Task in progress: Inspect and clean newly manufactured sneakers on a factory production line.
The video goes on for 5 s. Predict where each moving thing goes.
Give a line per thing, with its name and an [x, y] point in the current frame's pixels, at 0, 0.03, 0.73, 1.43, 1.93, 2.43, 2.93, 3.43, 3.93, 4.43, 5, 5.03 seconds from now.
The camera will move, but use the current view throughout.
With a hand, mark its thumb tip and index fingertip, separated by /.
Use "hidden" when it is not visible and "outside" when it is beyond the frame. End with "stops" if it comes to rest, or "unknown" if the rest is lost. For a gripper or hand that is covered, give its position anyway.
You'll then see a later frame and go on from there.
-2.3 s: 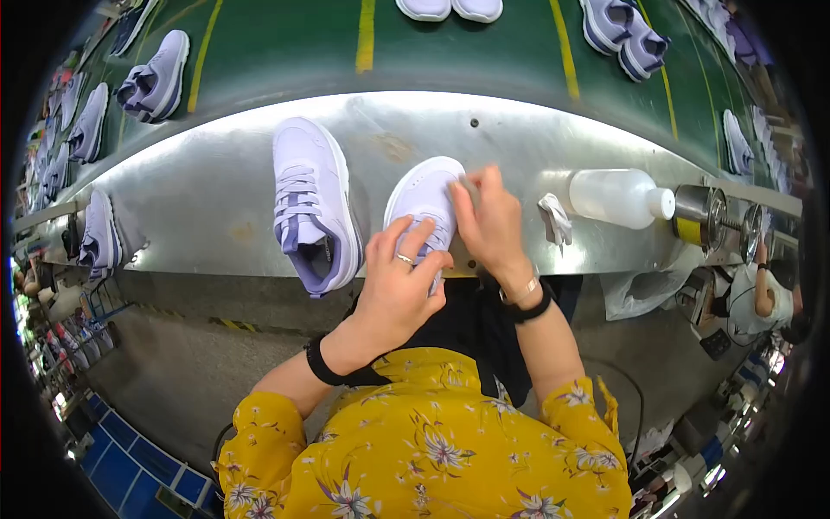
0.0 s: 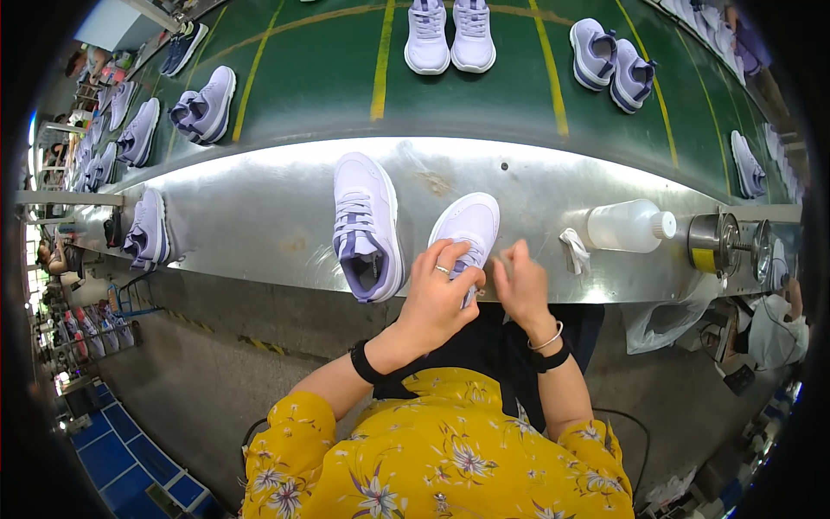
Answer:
lavender sneaker: [463, 240] [463, 239] [292, 212] [306, 224] stops
lavender sneaker: [366, 227] [366, 227] [366, 227] [400, 237] [416, 245] [420, 243] [424, 240] [422, 241] [418, 242] [422, 243] stops
beige square eraser pad: [503, 263] [500, 268] [499, 257] [506, 254] [449, 221] [456, 225] [460, 206] [460, 191] [444, 181] [449, 217] hidden hidden
left hand: [465, 299]/[476, 283] [465, 299]/[475, 283] [301, 227]/[293, 211] [404, 252]/[387, 224] [419, 269]/[407, 247] [426, 270]/[420, 250] [434, 271]/[431, 253] [428, 269]/[425, 253] [419, 276]/[415, 258] [424, 279]/[419, 260] [430, 276]/[425, 258] [435, 275]/[430, 256]
right hand: [492, 256]/[504, 252] [491, 263]/[503, 258] [505, 239]/[512, 243] [512, 240]/[517, 241] [437, 214]/[451, 210] [447, 218]/[460, 214] [450, 204]/[465, 199] [452, 186]/[465, 185] [438, 182]/[455, 182] [446, 213]/[461, 209] [441, 193]/[452, 189] [444, 187]/[452, 182]

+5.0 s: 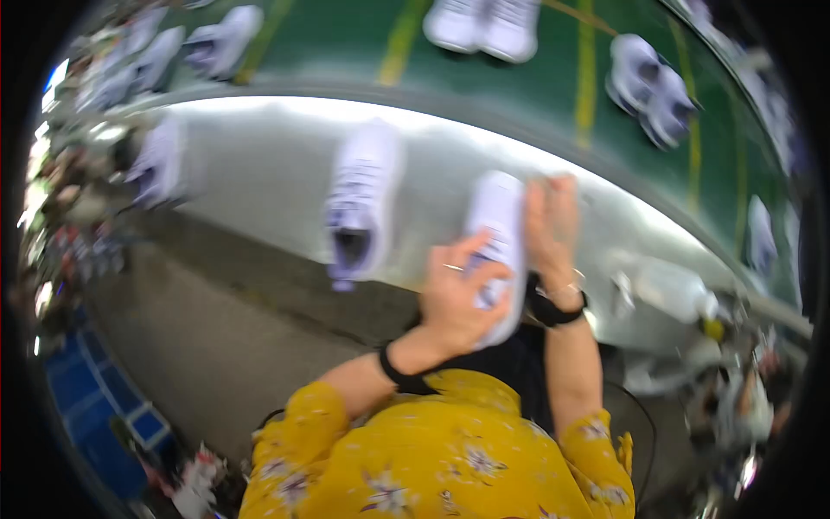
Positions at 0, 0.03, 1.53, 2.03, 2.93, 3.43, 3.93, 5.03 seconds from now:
lavender sneaker: [362, 201] [362, 201] [362, 201] [362, 201] [362, 201] [379, 197] [335, 105] [289, 35]
lavender sneaker: [495, 253] [498, 254] [503, 273] [504, 273] [510, 268] [462, 224] [401, 116] [337, 23]
lavender sneaker: [455, 22] [455, 22] [455, 22] [455, 22] [455, 22] [455, 22] [455, 22] outside
lavender sneaker: [511, 29] [511, 29] [511, 29] [511, 29] [511, 29] [511, 29] [511, 29] [452, 15]
small white cloth: [622, 291] [622, 291] [625, 291] [567, 250] [530, 277] [610, 273] [607, 272] [614, 271]
left hand: [498, 296]/[501, 278] [502, 295]/[504, 277] [495, 296]/[496, 282] [499, 295]/[499, 281] [507, 295]/[511, 284] [400, 279]/[370, 225] [362, 153]/[347, 112] [468, 10]/outside
right hand: [527, 211]/[539, 210] [531, 206]/[541, 203] [619, 289]/[633, 277] [568, 249]/[573, 238] [532, 274]/[532, 267] [612, 259]/[613, 254] [610, 261]/[613, 257] [609, 269]/[615, 265]

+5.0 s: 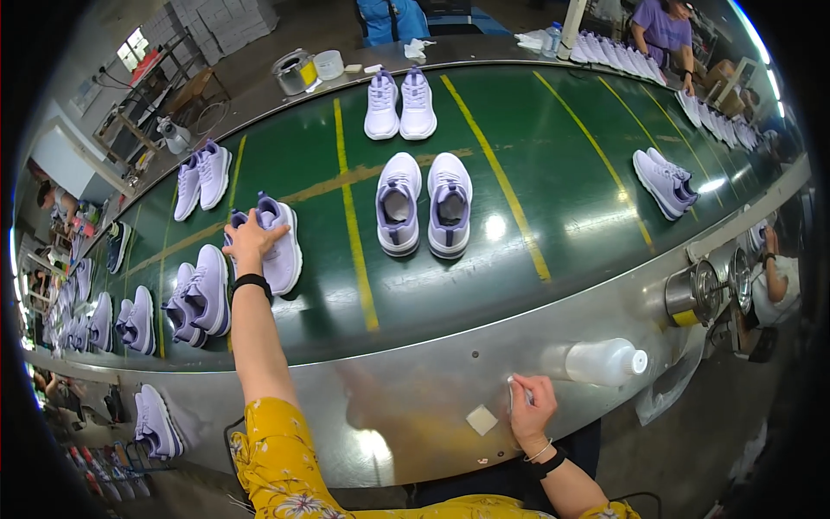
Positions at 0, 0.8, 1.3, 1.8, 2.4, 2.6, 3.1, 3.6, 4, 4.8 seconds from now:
lavender sneaker: [246, 253] [364, 357] [439, 417] [452, 407] [479, 410] [486, 412] [498, 427] [493, 426] [473, 422] [476, 423]
lavender sneaker: [278, 245] [371, 421] [389, 451] [394, 427] [415, 443] [417, 441] [419, 456] [419, 447] [419, 437] [420, 440]
small white cloth: [511, 389] [534, 390] [543, 414] [555, 424] stops
left hand: [287, 231]/[254, 211] [347, 434]/[364, 429] [379, 482]/[376, 464] [390, 462]/[376, 433] [411, 481]/[409, 452] [418, 479]/[405, 448] [418, 486]/[390, 451] [424, 480]/[396, 460] [431, 468]/[413, 451] [405, 467]/[392, 439]
right hand: [514, 383]/[517, 377] [525, 369]/[525, 365] [520, 390]/[522, 383] [479, 422]/[470, 393] [505, 429]/[480, 415] [518, 426]/[495, 410] [527, 442]/[514, 405] [516, 446]/[513, 429] [491, 448]/[484, 431] [503, 428]/[504, 404]

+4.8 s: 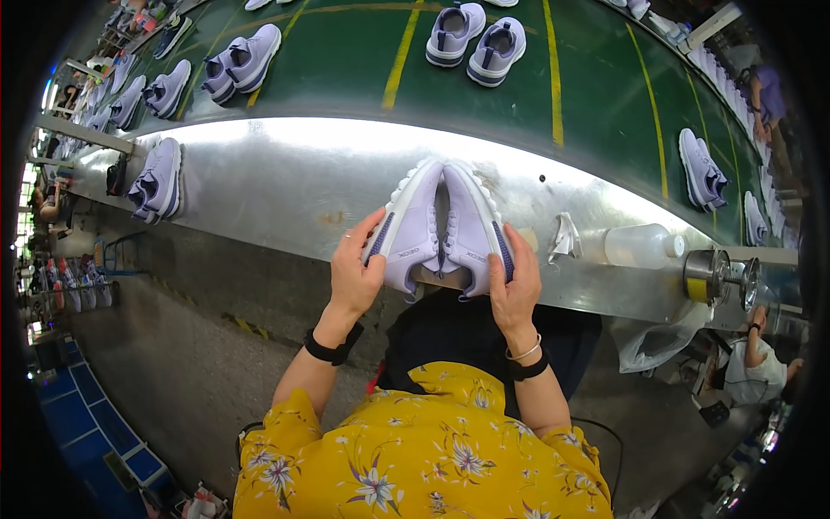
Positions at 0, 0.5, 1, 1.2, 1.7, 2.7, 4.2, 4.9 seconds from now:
lavender sneaker: [473, 230] [477, 231] [482, 231] [482, 235] [464, 313] stops
lavender sneaker: [406, 228] [377, 199] stops
small white cloth: [565, 236] [565, 236] [567, 231] [563, 232] [523, 277] [515, 247] [646, 288] [703, 255]
left hand: [376, 254]/[379, 212] [306, 210]/[293, 183] [499, 243]/[447, 180] [494, 241]/[445, 173] [468, 335]/[439, 256] [472, 342]/[443, 264] [468, 337]/[445, 257] [470, 331]/[452, 249]
right hand: [496, 255]/[508, 227] [493, 255]/[506, 229] [562, 237]/[566, 224] [562, 232]/[565, 221] [488, 303]/[492, 289] [489, 293]/[491, 280] [627, 288]/[635, 280] [654, 236]/[674, 235]

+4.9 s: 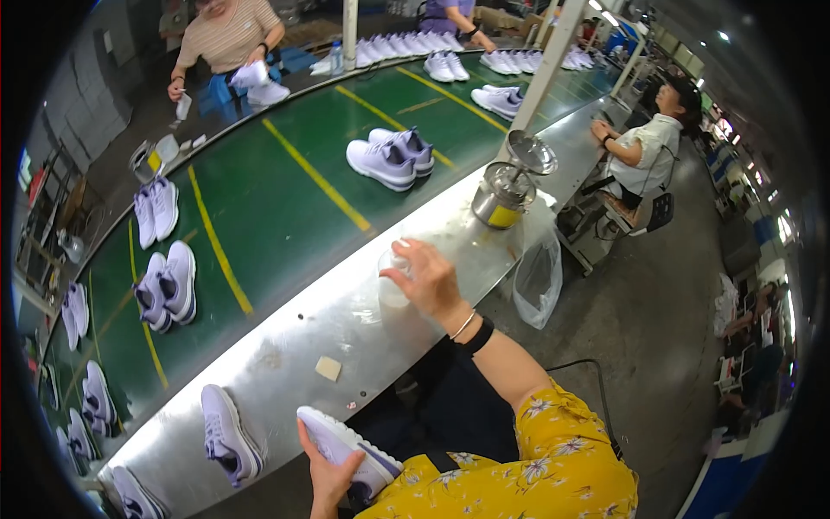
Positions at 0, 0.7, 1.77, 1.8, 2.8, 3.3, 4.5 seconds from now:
lavender sneaker: [349, 452] [350, 447] [356, 443] [357, 444] [359, 434] stops
small white cloth: [401, 250] hidden [402, 245] [401, 243] [359, 428] [353, 419] [358, 419]
translucent white plastic bottle: [396, 276] [426, 239] [398, 268] [398, 268] [403, 258] stops
left hand: [361, 455]/[299, 420] [366, 451]/[304, 420] [367, 445]/[306, 414] [368, 445]/[305, 415] [379, 443]/[314, 415] stops
right hand: [389, 265]/[399, 246] [452, 247]/[446, 246] [396, 248]/[403, 234] [398, 246]/[403, 234] [367, 425]/[357, 424] [361, 418]/[353, 416] [366, 418]/[357, 415]

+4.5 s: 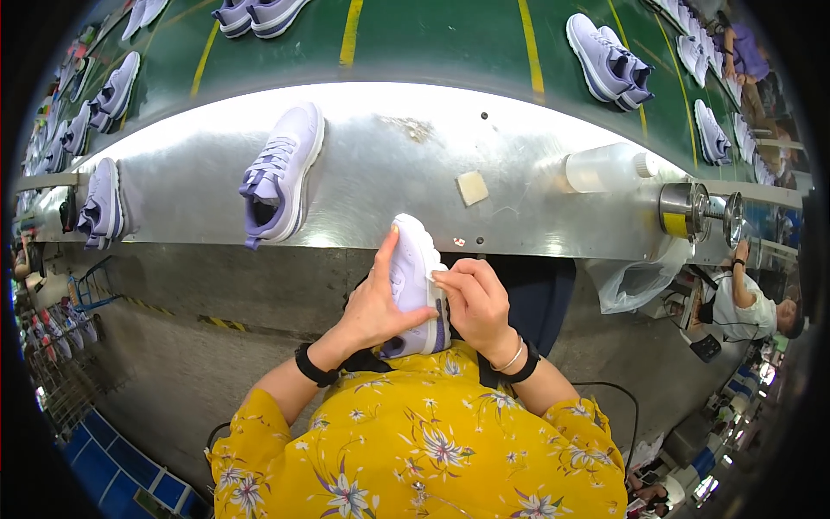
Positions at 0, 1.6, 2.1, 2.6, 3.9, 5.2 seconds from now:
lavender sneaker: [415, 284] [404, 249] [407, 251] [406, 247] [353, 172] outside
lavender sneaker: [283, 173] [283, 173] [283, 173] [283, 173] [298, 139] outside
small white cloth: [437, 271] [492, 262] [480, 259] [474, 260] [524, 197] [520, 200]
left hand: [429, 313]/[387, 228] [399, 268]/[429, 245] [418, 273]/[438, 259] [425, 274]/[443, 264] [315, 207]/[304, 144] [579, 70]/[599, 53]
right hand: [444, 275]/[442, 268] [494, 256]/[490, 249] [483, 262]/[486, 255] [478, 266]/[480, 260] [526, 194]/[525, 191] [522, 200]/[524, 197]

